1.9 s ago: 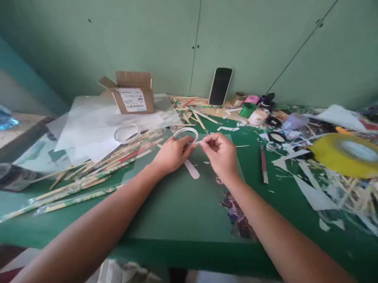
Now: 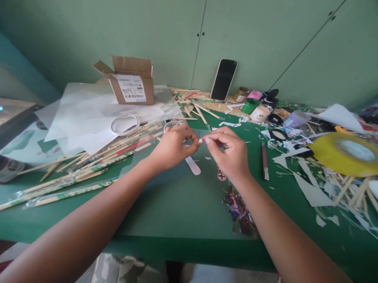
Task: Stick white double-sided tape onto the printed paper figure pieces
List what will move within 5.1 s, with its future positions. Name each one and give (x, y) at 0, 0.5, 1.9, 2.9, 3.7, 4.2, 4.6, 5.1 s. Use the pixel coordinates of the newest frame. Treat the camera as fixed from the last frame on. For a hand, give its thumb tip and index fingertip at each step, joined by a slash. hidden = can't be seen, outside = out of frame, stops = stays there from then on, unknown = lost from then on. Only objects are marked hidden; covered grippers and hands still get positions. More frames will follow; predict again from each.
white double-sided tape roll: (175, 129) (175, 129) (175, 129) (182, 128) (181, 128) (184, 127) (183, 127) (174, 133)
left hand: (198, 143)/(195, 145) (201, 145)/(199, 147) (189, 164)/(192, 166) (186, 137)/(183, 136) (190, 138)/(186, 141) (194, 136)/(187, 146) (195, 134)/(186, 146) (181, 141)/(185, 135)
right hand: (209, 138)/(203, 142) (207, 140)/(210, 148) (196, 168)/(204, 170) (194, 137)/(189, 130) (201, 134)/(196, 126) (198, 128)/(198, 135) (199, 126)/(198, 133) (220, 134)/(225, 121)

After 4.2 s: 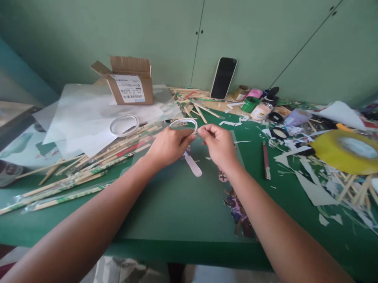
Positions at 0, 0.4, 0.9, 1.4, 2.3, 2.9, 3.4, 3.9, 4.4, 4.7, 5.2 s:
white double-sided tape roll: (184, 127) (183, 127) (174, 133) (173, 132) (173, 132) (173, 132) (173, 132) (173, 132) (173, 132) (175, 132) (191, 130)
white-backed oblong paper figure piece: (193, 165) (193, 165) (193, 165) (201, 164) (199, 160) (198, 161) (196, 161) (202, 160) stops
short piece of white tape: hidden hidden (222, 134) (211, 145) (201, 158) (201, 158) hidden hidden hidden hidden hidden
left hand: (194, 136)/(187, 146) (195, 134)/(186, 147) (180, 142)/(185, 135) (188, 166)/(206, 168) (207, 186)/(209, 167) (206, 185)/(208, 167) (205, 182)/(207, 168) (205, 183)/(207, 170) (203, 164)/(209, 157) (180, 141)/(180, 139) (198, 138)/(196, 138)
right hand: (198, 128)/(198, 135) (199, 126)/(198, 133) (221, 133)/(225, 120) (210, 145)/(205, 146) (204, 154)/(203, 147) (205, 155)/(204, 149) (203, 156)/(200, 149) (206, 149)/(209, 149) (209, 146)/(209, 150) (207, 145)/(206, 145) (204, 140)/(198, 129)

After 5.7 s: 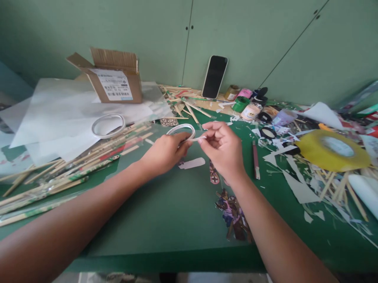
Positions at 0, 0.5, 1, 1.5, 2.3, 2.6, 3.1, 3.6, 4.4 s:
white double-sided tape roll: (181, 134) (174, 128) (162, 129) stops
short piece of white tape: hidden (215, 124) (191, 128) (194, 145) (196, 162) (195, 163) (195, 163) (196, 162) (197, 160)
left hand: (190, 143)/(187, 151) (182, 136)/(181, 142) (194, 132)/(194, 139) (192, 147)/(188, 154) (184, 162)/(190, 164) (184, 163)/(190, 165) (183, 163)/(189, 165) (185, 163)/(189, 165) (190, 165)/(188, 163)
right hand: (200, 139)/(200, 132) (216, 125)/(212, 129) (202, 132)/(187, 122) (207, 133)/(205, 134) (201, 154)/(203, 163) (198, 158)/(199, 165) (196, 160)/(200, 168) (197, 162)/(200, 169) (196, 164)/(201, 166)

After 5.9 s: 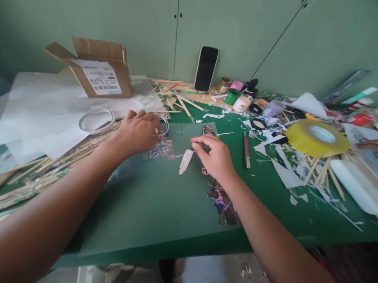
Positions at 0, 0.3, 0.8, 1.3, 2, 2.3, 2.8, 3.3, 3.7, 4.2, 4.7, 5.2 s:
white double-sided tape roll: (156, 125) (180, 130) (177, 132) (179, 133) (177, 133) (179, 133) (176, 132) (178, 132) (167, 123) (162, 126) stops
short piece of white tape: hidden hidden hidden hidden hidden hidden hidden hidden (201, 132) (187, 133) (190, 144) hidden
left hand: (158, 134)/(159, 133) (188, 143)/(187, 140) (188, 144)/(190, 139) (188, 144)/(181, 150) (183, 144)/(180, 149) (188, 142)/(180, 149) (184, 143)/(179, 148) (186, 144)/(179, 151) (173, 135)/(173, 140) (191, 133)/(190, 141) (192, 147)/(187, 152) (186, 147)/(184, 149)
right hand: (195, 143)/(190, 144) (192, 142)/(191, 128) (198, 142)/(199, 145) (194, 139)/(192, 144) (194, 141)/(191, 144) (194, 136)/(191, 143) (191, 140)/(193, 140) (190, 142)/(190, 148) (207, 131)/(203, 131) (198, 136)/(186, 131) (200, 138)/(196, 138) (201, 143)/(198, 147)

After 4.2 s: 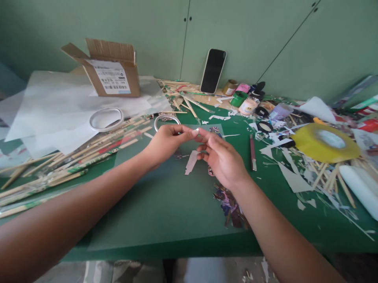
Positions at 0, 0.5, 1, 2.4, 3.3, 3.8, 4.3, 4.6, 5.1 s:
white-backed oblong paper figure piece: (191, 162) (191, 162) (191, 162) (191, 162) (187, 162) (190, 140) (191, 142) (191, 143) (191, 140)
short piece of white tape: (196, 132) (198, 143) hidden hidden hidden hidden hidden hidden hidden
left hand: (199, 132)/(198, 140) (200, 146)/(195, 151) (193, 146)/(191, 149) (186, 166)/(190, 162) (192, 156)/(190, 149) (197, 140)/(185, 148) (199, 144)/(185, 152) (199, 146)/(185, 154) (199, 142)/(189, 150)
right hand: (207, 136)/(195, 131) (209, 137)/(204, 137) (209, 142)/(206, 146) (187, 170)/(196, 163) (188, 154)/(193, 154) (203, 126)/(198, 129) (198, 133)/(199, 147) (193, 134)/(199, 148) (195, 133)/(196, 145)

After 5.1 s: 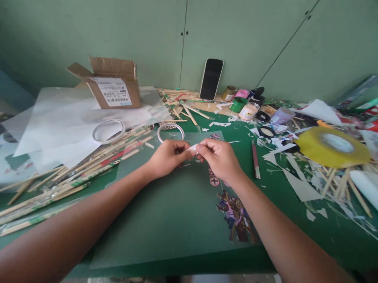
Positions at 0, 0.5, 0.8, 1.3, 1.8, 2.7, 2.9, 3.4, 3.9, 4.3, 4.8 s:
white-backed oblong paper figure piece: (191, 150) (192, 149) (192, 150) (193, 151) (194, 151) (193, 151) (193, 151) (192, 153) (188, 159) (194, 146) (195, 150)
left hand: (199, 152)/(190, 160) (197, 148)/(190, 155) (199, 152)/(194, 156) (200, 152)/(195, 156) (199, 152)/(194, 157) (198, 151)/(194, 155) (198, 151)/(194, 155) (194, 156)/(197, 148) (195, 162)/(194, 147) (198, 149)/(189, 149) (197, 152)/(190, 158)
right hand: (195, 144)/(197, 155) (201, 145)/(196, 149) (197, 148)/(192, 151) (198, 149)/(193, 152) (198, 150)/(193, 153) (197, 149)/(194, 152) (198, 149)/(195, 152) (205, 140)/(202, 142) (193, 155)/(193, 158) (197, 145)/(198, 152) (199, 143)/(199, 153)

